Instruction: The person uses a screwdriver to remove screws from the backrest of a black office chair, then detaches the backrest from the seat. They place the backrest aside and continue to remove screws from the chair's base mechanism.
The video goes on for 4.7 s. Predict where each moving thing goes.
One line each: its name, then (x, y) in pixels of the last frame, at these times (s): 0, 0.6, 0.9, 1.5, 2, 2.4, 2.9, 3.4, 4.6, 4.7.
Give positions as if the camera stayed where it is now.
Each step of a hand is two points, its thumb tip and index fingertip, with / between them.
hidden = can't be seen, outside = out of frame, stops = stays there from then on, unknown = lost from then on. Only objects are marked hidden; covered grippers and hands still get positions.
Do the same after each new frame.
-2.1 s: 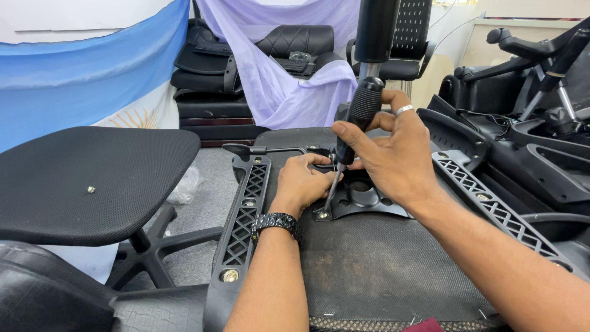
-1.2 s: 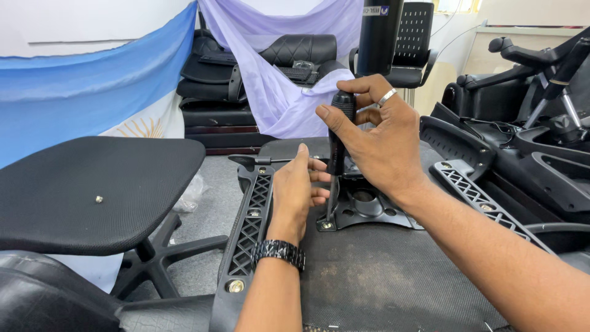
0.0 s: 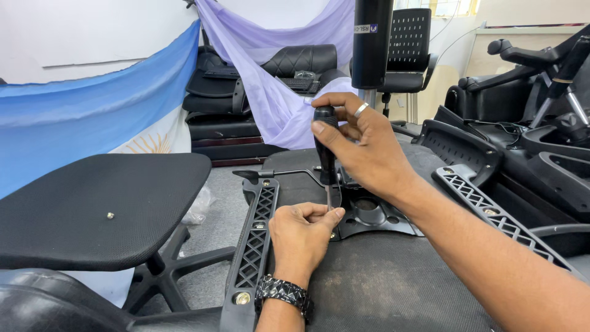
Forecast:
black-handled screwdriver: (326, 159) (319, 162) (324, 158) (320, 155) (311, 158) (315, 151) stops
left hand: (340, 210)/(330, 212) (334, 207)/(329, 207) (328, 207)/(330, 202) (329, 213)/(329, 207) (329, 212)/(329, 208) (336, 198)/(321, 203) (330, 201)/(324, 199) (329, 203)/(326, 202) stops
right hand: (315, 129)/(314, 107) (306, 129)/(300, 110) (311, 123)/(306, 103) (314, 118)/(305, 97) (297, 141)/(295, 100) (305, 130)/(305, 92) (300, 123)/(292, 96) (299, 125)/(296, 102) (299, 118)/(295, 96) (303, 117)/(298, 93)

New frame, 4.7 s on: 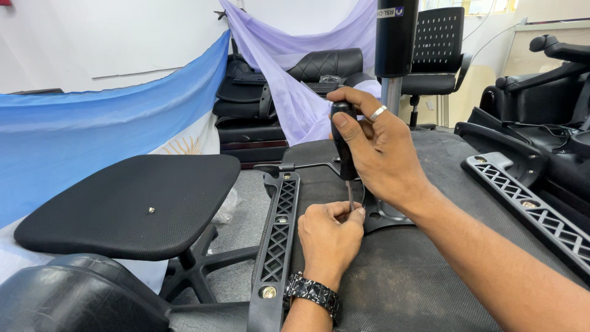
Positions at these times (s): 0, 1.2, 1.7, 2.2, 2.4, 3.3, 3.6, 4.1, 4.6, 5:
black-handled screwdriver: (346, 155) (357, 149) (383, 141) (366, 147) (363, 151) (354, 153) (353, 153) (357, 153) stops
left hand: (358, 209)/(356, 207) (367, 208)/(361, 204) (368, 205)/(362, 201) (374, 208)/(368, 208) (375, 209)/(370, 209) (347, 206)/(351, 202) (360, 203)/(355, 196) (356, 209)/(356, 200) (350, 222)/(350, 209) (363, 228)/(353, 221)
right hand: (335, 121)/(330, 98) (348, 125)/(351, 93) (379, 106)/(393, 87) (353, 121)/(360, 90) (349, 120)/(354, 90) (340, 121)/(345, 91) (351, 109)/(342, 91) (359, 106)/(350, 93) stops

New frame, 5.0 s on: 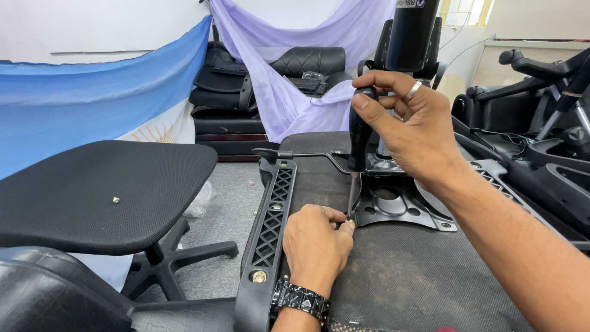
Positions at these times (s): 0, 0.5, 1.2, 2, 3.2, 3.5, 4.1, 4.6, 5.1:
right hand: (361, 100)/(356, 86) (360, 101)/(357, 83) (358, 103)/(354, 85) (366, 97)/(360, 79) (358, 97)/(354, 76) (374, 91)/(368, 76) stops

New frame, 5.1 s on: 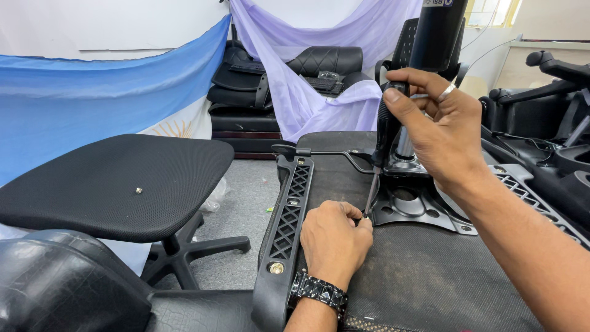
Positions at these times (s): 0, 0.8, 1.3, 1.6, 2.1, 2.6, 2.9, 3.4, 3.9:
right hand: (396, 94)/(389, 79) (389, 97)/(392, 78) (386, 103)/(389, 81) (385, 105)/(392, 82) (387, 102)/(387, 80) (401, 93)/(388, 81) (407, 92)/(391, 79) (404, 93)/(390, 80) (408, 93)/(393, 77)

